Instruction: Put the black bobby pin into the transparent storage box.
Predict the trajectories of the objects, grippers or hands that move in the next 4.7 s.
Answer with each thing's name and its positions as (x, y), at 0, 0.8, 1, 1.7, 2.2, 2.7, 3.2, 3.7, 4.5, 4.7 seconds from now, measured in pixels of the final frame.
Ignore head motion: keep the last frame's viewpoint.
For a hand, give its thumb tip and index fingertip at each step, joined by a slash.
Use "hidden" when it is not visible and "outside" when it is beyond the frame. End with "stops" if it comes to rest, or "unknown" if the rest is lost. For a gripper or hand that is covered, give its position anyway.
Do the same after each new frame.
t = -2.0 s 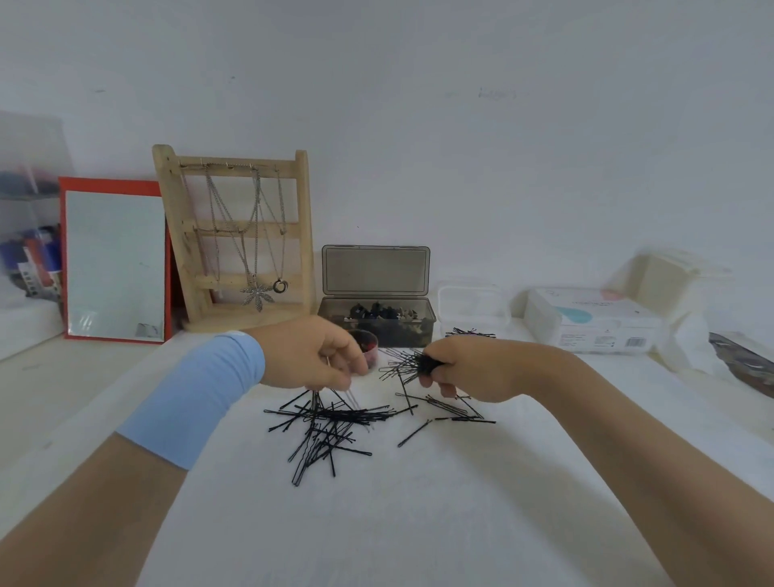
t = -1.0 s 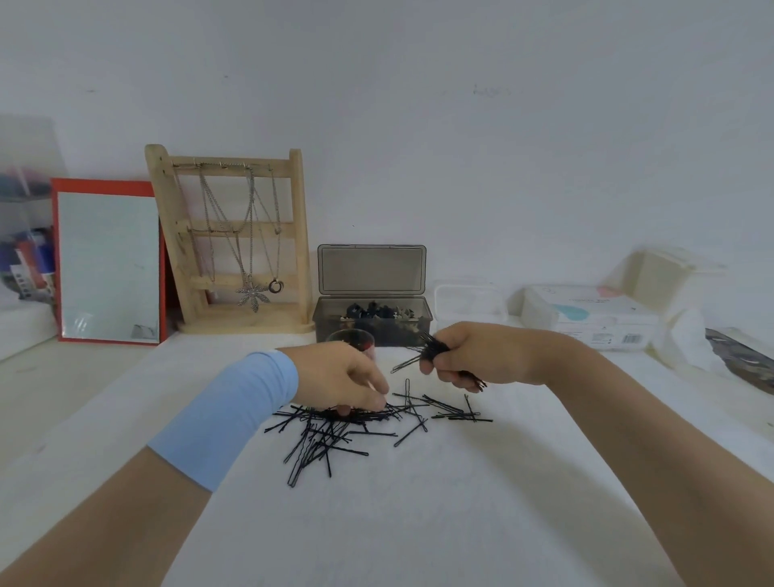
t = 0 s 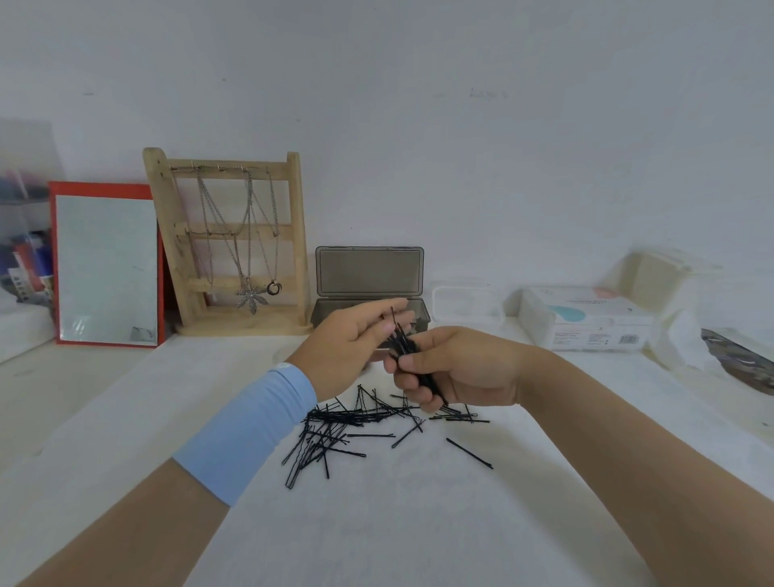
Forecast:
bunch of black bobby pins: (411, 358) (441, 324) (451, 301) (466, 316) (480, 337) hidden hidden hidden hidden hidden
bunch of black bobby pins: (417, 414) (417, 414) (417, 414) (417, 414) (417, 414) (417, 414) (435, 411) (422, 410) (414, 410) (421, 410)
left hand: (386, 324)/(409, 303) (382, 290)/(398, 303) (383, 290)/(438, 331) (449, 297)/(450, 290) (468, 343)/(466, 314) (472, 346)/(464, 307) (433, 410)/(421, 359) (414, 418)/(423, 362) (399, 424)/(410, 387) (411, 409)/(416, 379)
right hand: (398, 363)/(389, 373) (422, 311)/(423, 307) (439, 293)/(439, 291) (472, 321)/(458, 324) (492, 324)/(468, 316) (511, 326)/(474, 337) (453, 405)/(489, 388) (441, 404)/(416, 389) (445, 424)/(439, 399) (460, 424)/(453, 418)

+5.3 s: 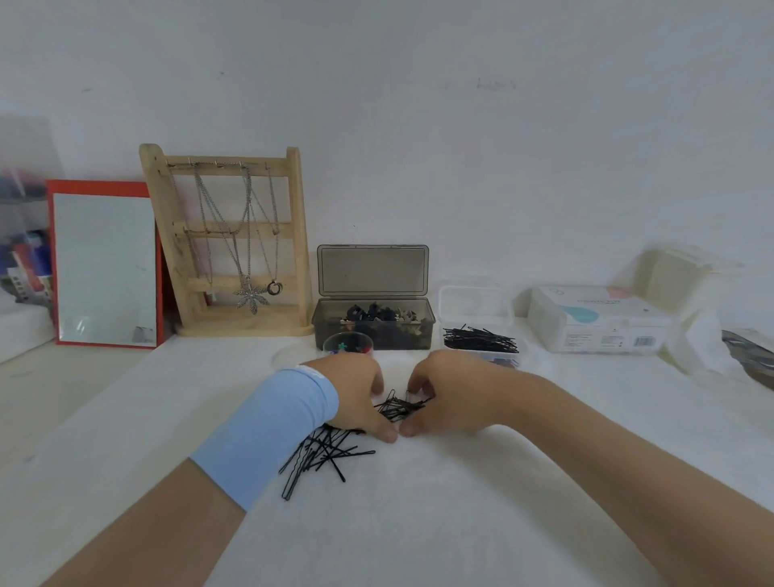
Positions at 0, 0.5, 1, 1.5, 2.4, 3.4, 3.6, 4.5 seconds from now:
bunch of black bobby pins: (400, 408) (424, 414) (420, 415) (416, 412) (415, 410) (476, 311) (476, 334) hidden
left hand: (396, 434)/(384, 382) (398, 416)/(420, 389) (402, 419)/(409, 388) (406, 401)/(393, 402) (403, 414)/(409, 408) (434, 313)/(442, 299) (438, 322)/(451, 309) (491, 355)/(492, 323)
right hand: (398, 430)/(413, 398) (460, 422)/(455, 410) (455, 418)/(438, 403) (431, 422)/(422, 414) (427, 417)/(431, 415) (503, 318)/(499, 326) (495, 332)/(502, 335) (555, 355)/(557, 361)

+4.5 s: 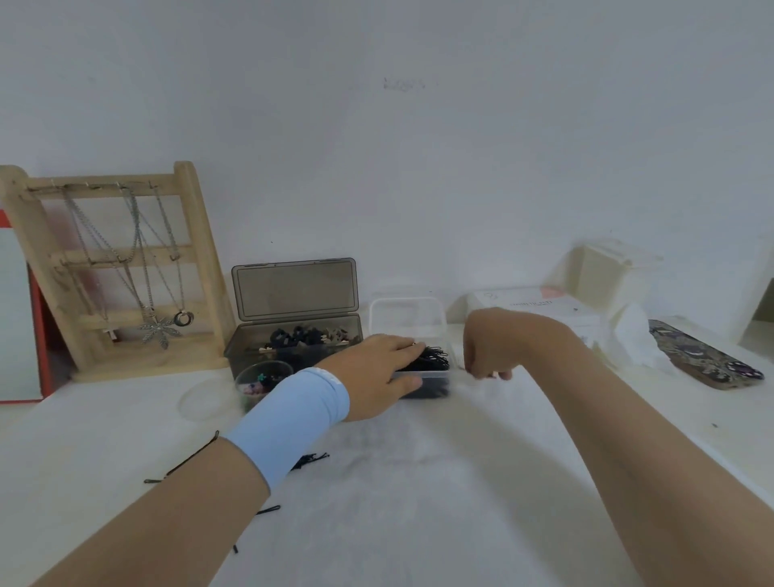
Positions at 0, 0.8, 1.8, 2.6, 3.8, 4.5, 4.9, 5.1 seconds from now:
bunch of black bobby pins: (296, 466) (296, 466) (274, 463) (278, 462) (280, 452) (380, 418) stops
left hand: (417, 374)/(421, 337) (397, 371)/(398, 322) (212, 549)/(217, 440) (202, 505)/(227, 466) (223, 502)/(236, 430) (339, 444)/(360, 420) (290, 464)/(299, 447) (279, 444)/(290, 449)
right hand: (486, 366)/(488, 373) (412, 336)/(401, 335) (255, 463)/(249, 436) (252, 504)/(233, 466) (244, 494)/(242, 453) (369, 445)/(373, 438) (417, 447)/(414, 438) (413, 430)/(409, 431)

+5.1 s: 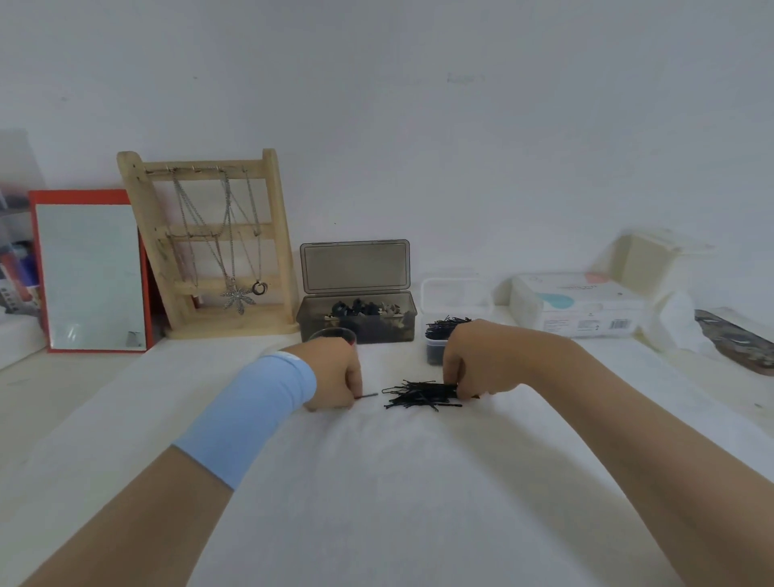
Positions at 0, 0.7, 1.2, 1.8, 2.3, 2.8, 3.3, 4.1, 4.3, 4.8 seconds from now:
bunch of black bobby pins: (426, 393) (423, 393) (418, 393) (432, 354) (446, 339) (437, 331) (457, 320) (483, 276) (476, 287) (460, 306)
left hand: (351, 394)/(360, 398) (415, 413)/(427, 358) (406, 395)/(415, 385) (420, 361)/(412, 332) (412, 312)/(409, 323) (409, 294)/(419, 279) (448, 276)/(446, 293) (428, 265)/(433, 280) (460, 260)/(480, 246) (424, 288)/(438, 278)
right hand: (466, 390)/(462, 392) (429, 410)/(433, 393) (427, 397)/(419, 392) (435, 364)/(426, 374) (441, 344)/(427, 348) (427, 329)/(421, 334) (445, 316)/(439, 315) (473, 275)/(466, 269) (464, 285)/(456, 284) (459, 310)/(447, 306)

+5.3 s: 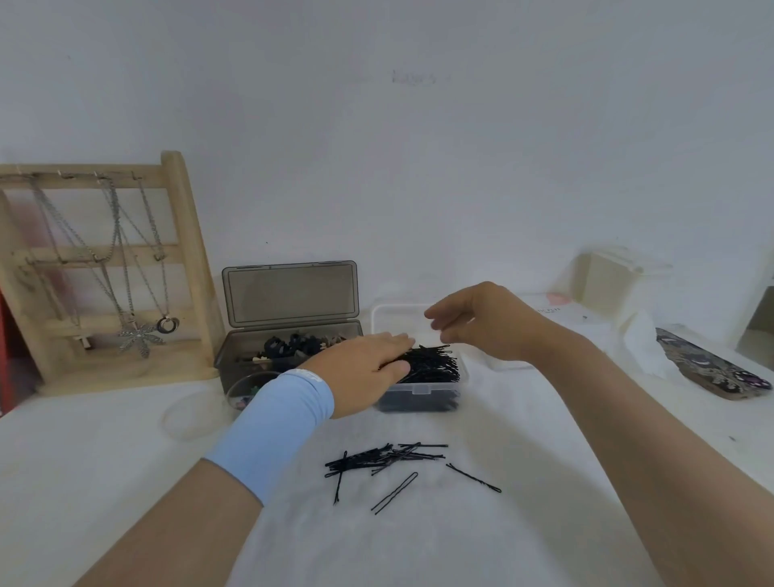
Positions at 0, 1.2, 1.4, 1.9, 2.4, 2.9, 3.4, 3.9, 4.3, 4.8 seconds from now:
bunch of black bobby pins: (381, 459) (396, 456) (391, 456) (375, 458) (384, 458) (368, 461) (371, 459) (380, 458) (407, 373) (422, 340)
left hand: (405, 360)/(414, 334) (374, 474)/(390, 435) (364, 477)/(352, 426) (340, 453)/(358, 435) (377, 474)/(399, 407) (354, 470)/(359, 442) (363, 463)/(358, 456) (365, 461)/(364, 463) (372, 356)/(377, 366) (391, 397)/(394, 400)
right hand: (443, 339)/(427, 320) (438, 439)/(437, 444) (401, 430)/(399, 427) (423, 443)/(393, 441) (411, 438)/(396, 432) (384, 467)/(379, 454) (376, 465)/(381, 464) (385, 469)/(389, 458) (426, 387)/(437, 392) (437, 349)/(444, 357)

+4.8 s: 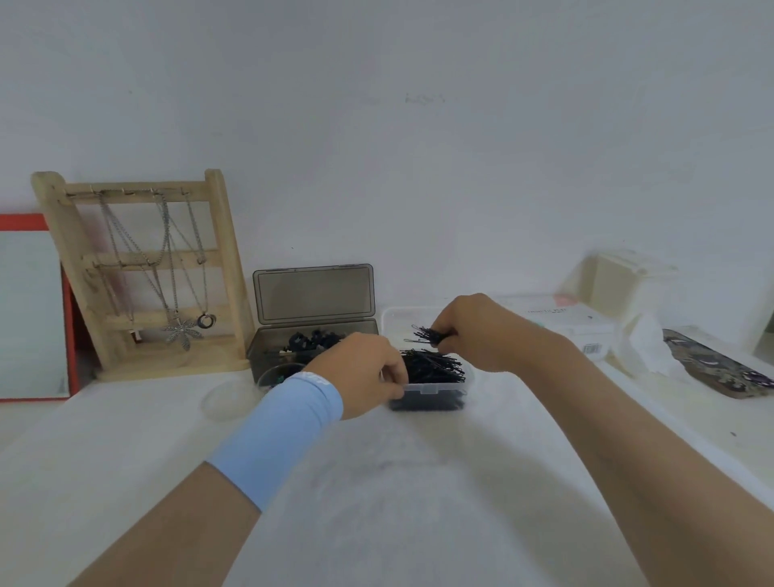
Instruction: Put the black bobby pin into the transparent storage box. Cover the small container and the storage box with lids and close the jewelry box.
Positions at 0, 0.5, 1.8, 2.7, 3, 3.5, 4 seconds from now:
bunch of black bobby pins: (432, 335) (426, 363) hidden hidden hidden hidden hidden
small round container of colorful items: (281, 378) (281, 378) (281, 378) (281, 378) (281, 378) (281, 378) (268, 396)
left hand: (403, 386)/(406, 389) (401, 338)/(418, 325) (383, 329)/(391, 300) (405, 382)/(417, 356) (411, 393)/(418, 355) (419, 393)/(420, 372) (230, 373)/(231, 359)
right hand: (446, 344)/(452, 352) (428, 362)/(415, 344) (458, 308)/(455, 290) (439, 367)/(420, 367) (423, 401)/(425, 378) (417, 395)/(426, 367) (299, 380)/(314, 361)

